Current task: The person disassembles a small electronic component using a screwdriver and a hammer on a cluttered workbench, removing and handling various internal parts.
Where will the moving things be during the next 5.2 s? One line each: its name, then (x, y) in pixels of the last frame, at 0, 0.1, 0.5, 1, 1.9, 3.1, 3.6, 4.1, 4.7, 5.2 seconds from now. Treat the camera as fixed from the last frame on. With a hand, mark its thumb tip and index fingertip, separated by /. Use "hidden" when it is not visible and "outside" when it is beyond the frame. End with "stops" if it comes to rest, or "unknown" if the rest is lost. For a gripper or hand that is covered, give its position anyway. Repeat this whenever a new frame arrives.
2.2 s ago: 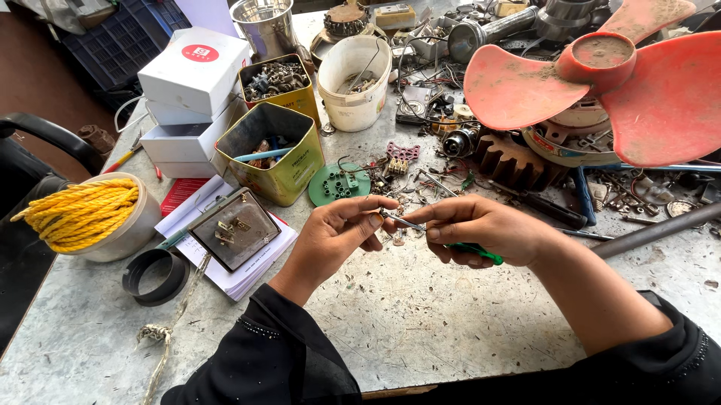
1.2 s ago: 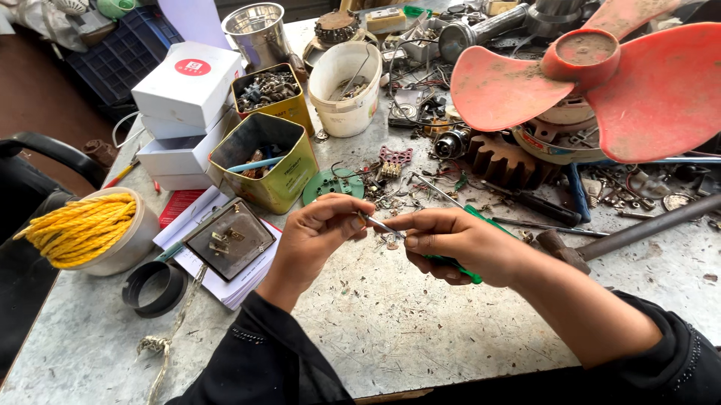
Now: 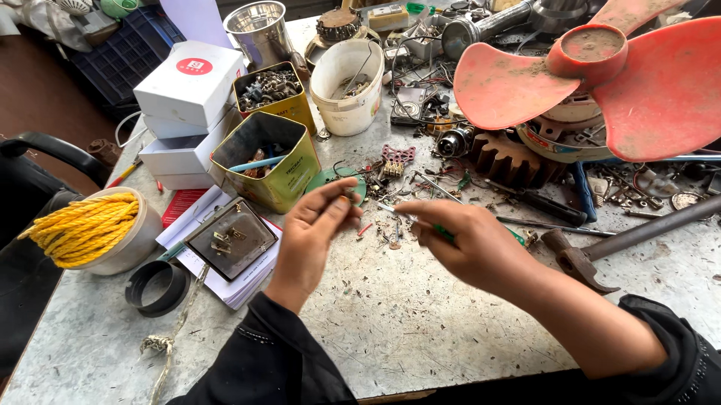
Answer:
small green-handled screwdriver: (428, 225) (426, 218) (425, 219) (410, 232) (405, 227) hidden hidden (391, 223) stops
small metal electronic component: (349, 197) (363, 201) (372, 215) (359, 208) (368, 209) (369, 211) (364, 206) stops
left hand: (340, 199)/(350, 182) (348, 206)/(359, 190) (365, 223)/(369, 204) (362, 220)/(362, 197) (361, 217)/(363, 203) (371, 220)/(366, 218) (362, 214)/(356, 208) stops
right hand: (418, 239)/(396, 213) (416, 224)/(401, 201) (411, 222)/(404, 209) (406, 240)/(392, 220) (407, 236)/(374, 204) stops

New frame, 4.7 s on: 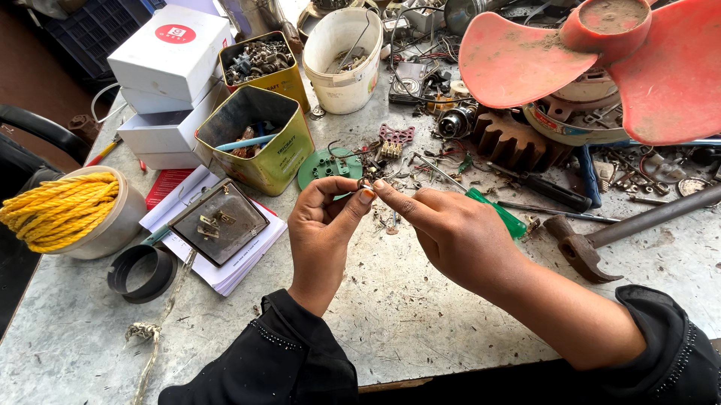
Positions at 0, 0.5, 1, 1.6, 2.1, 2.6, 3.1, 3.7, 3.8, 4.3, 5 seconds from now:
small green-handled screwdriver: (394, 205) (393, 205) (400, 208) (399, 207) (395, 208) (397, 205) (397, 206) (401, 207) (402, 209) (408, 206) (410, 215)
left hand: (363, 196)/(355, 186) (363, 199)/(359, 191) (372, 201)/(368, 193) (369, 196)/(364, 184) (356, 188)/(357, 180) (366, 194)/(362, 182) (365, 195)/(364, 184) (366, 194)/(364, 187) (367, 194)/(364, 186) (359, 191)/(368, 176) (366, 199)/(372, 178)
right hand: (413, 222)/(374, 183) (413, 221)/(376, 182) (407, 217)/(378, 176) (415, 223)/(377, 180) (410, 222)/(372, 181) (409, 219)/(378, 179) (409, 220)/(377, 180) (404, 217)/(380, 177) (397, 211)/(373, 175) (408, 213)/(385, 181) (413, 222)/(382, 192)

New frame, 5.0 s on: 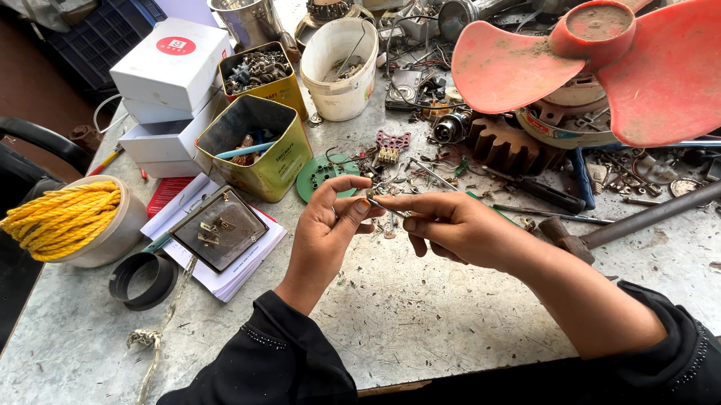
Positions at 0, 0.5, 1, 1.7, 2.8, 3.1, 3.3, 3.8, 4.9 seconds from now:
small green-handled screwdriver: (406, 219) (411, 223) (415, 229) (412, 211) (403, 259) stops
small metal electronic component: (371, 196) (369, 204) (376, 216) (366, 198) (381, 258) stops
left hand: (362, 204)/(368, 183) (365, 209)/(370, 194) (371, 223)/(375, 206) (357, 206)/(363, 194) (375, 256)/(383, 249) (375, 256)/(384, 249) (377, 253)/(385, 245) stops
right hand: (409, 226)/(378, 198) (418, 232)/(377, 203) (418, 236)/(384, 220) (408, 220)/(392, 196) (429, 270)/(398, 252) (426, 267)/(399, 253) (430, 266)/(400, 252) (438, 261)/(405, 250) (435, 262)/(403, 253)

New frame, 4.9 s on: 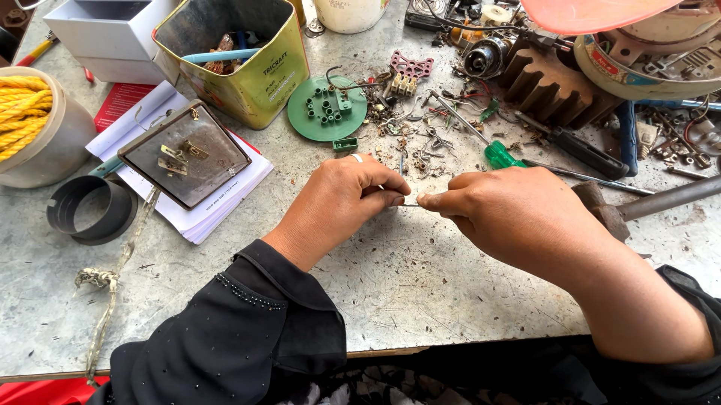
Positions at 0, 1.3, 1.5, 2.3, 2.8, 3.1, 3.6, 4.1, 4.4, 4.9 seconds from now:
small green-handled screwdriver: (419, 206) (418, 205) (417, 205) (416, 205) (416, 207) (415, 208) (414, 211) (410, 209) (417, 209) (439, 237)
small metal electronic component: (399, 204) (397, 203) (397, 202) (395, 202) (395, 201) (395, 202) (395, 203) (399, 207) (402, 205) (418, 238)
left hand: (395, 199)/(405, 188) (392, 200)/(402, 188) (394, 200)/(402, 189) (391, 198)/(401, 187) (390, 198)/(400, 188) (390, 197)/(398, 189) (390, 197)/(397, 187) (391, 200)/(398, 188) (393, 203)/(400, 190) (411, 223)/(418, 218)
right hand: (456, 215)/(418, 201) (456, 215)/(417, 201) (457, 214)/(417, 200) (452, 215)/(415, 203) (459, 220)/(417, 207) (458, 224)/(411, 206) (456, 226)/(413, 206) (449, 211)/(419, 211) (426, 223)/(411, 222) (469, 244)/(428, 232)

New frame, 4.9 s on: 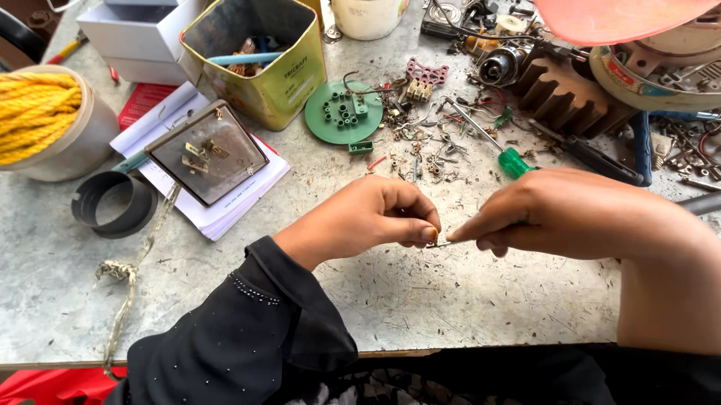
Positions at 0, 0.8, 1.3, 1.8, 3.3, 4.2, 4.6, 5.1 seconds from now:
small green-handled screwdriver: (453, 242) (468, 182) (468, 169) (452, 149) (448, 156) (432, 161) (439, 157) (449, 152)
small metal electronic component: (431, 243) (425, 185) (438, 179) (415, 141) (412, 142) (408, 152) (422, 169) (412, 151)
left hand: (426, 228)/(432, 223) (422, 197)/(431, 154) (427, 192)/(437, 168) (400, 152)/(415, 132) (411, 161)/(418, 129) (416, 165)/(414, 131) (414, 170)/(421, 146) (414, 174)/(418, 142)
right hand: (482, 250)/(441, 237) (440, 197)/(444, 173) (445, 176)/(446, 164) (457, 163)/(446, 134) (456, 173)/(440, 142) (460, 188)/(445, 149) (454, 179)/(436, 150) (457, 169)/(451, 150)

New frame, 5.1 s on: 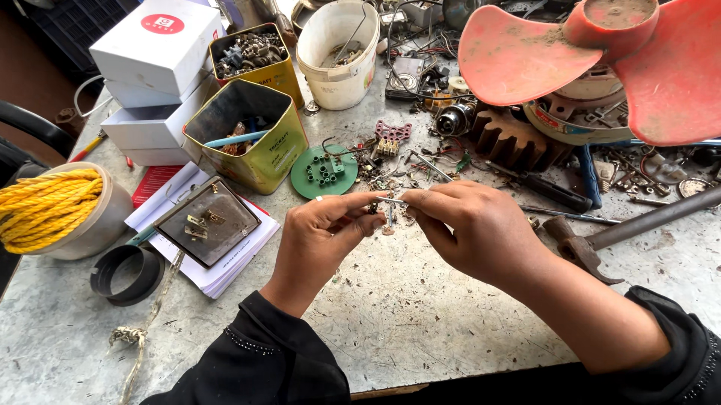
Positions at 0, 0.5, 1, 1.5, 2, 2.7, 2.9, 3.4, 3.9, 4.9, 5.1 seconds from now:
small metal electronic component: (375, 205) (374, 201) (375, 200) (378, 198) (377, 196) (377, 199) (379, 200) (382, 203) (385, 205) (356, 195) (368, 190)
left hand: (379, 224)/(380, 196) (366, 205)/(378, 191) (367, 208)/(379, 188) (381, 209)/(384, 188) (378, 206)/(379, 184) (379, 208)/(379, 184) (378, 210)/(381, 185) (383, 211)/(384, 186) (384, 214)/(387, 190) (351, 191)/(338, 166) (362, 197)/(360, 179)
right hand: (415, 216)/(407, 200) (413, 220)/(408, 204) (409, 225)/(398, 202) (411, 223)/(398, 198) (408, 220)/(396, 193) (408, 223)/(395, 198) (408, 224)/(395, 198) (408, 224)/(399, 201) (403, 215)/(399, 206) (406, 212)/(414, 209) (402, 209)/(397, 204)

